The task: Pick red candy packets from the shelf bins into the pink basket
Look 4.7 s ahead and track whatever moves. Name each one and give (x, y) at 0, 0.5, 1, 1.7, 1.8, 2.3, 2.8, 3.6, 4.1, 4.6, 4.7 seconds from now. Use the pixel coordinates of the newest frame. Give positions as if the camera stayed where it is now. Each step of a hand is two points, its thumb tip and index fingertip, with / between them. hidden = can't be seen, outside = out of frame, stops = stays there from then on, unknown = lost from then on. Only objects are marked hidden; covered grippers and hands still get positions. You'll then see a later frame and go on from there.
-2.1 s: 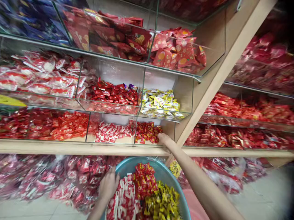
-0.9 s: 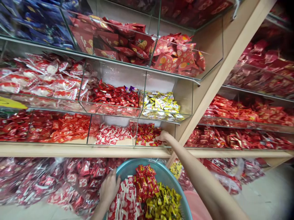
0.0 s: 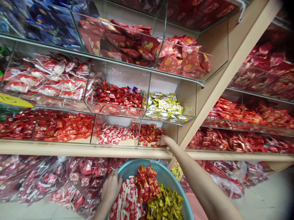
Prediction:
blue plastic basket of candy: (149, 200) (150, 203) (148, 208) (147, 210) stops
handful of red and gold candies: (159, 140) (161, 140) (160, 147) (157, 176) (157, 179) (155, 176) hidden hidden hidden hidden hidden
right hand: (155, 146)/(160, 145) (156, 143)/(162, 141) (155, 149)/(160, 151) unknown

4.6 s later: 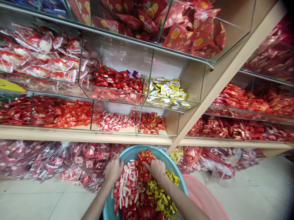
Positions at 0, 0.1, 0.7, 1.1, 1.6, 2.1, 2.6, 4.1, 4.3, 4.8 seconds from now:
blue plastic basket of candy: (146, 188) (146, 188) (146, 188) (147, 185) (148, 182) (147, 184) (146, 186) (146, 188) stops
handful of red and gold candies: hidden hidden hidden hidden (158, 124) (158, 124) (159, 125) (154, 162) (154, 162) hidden
right hand: (144, 162)/(153, 167) (144, 162)/(152, 167) (144, 150)/(155, 155) (156, 132)/(156, 130) (157, 132)/(158, 131) (156, 127)/(161, 124) (156, 129)/(161, 126) (154, 164)/(157, 163) (154, 165)/(157, 163) unknown

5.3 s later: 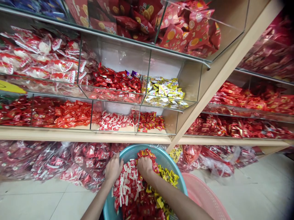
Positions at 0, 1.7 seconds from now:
right hand: (141, 164)/(140, 168) (183, 186)/(178, 180)

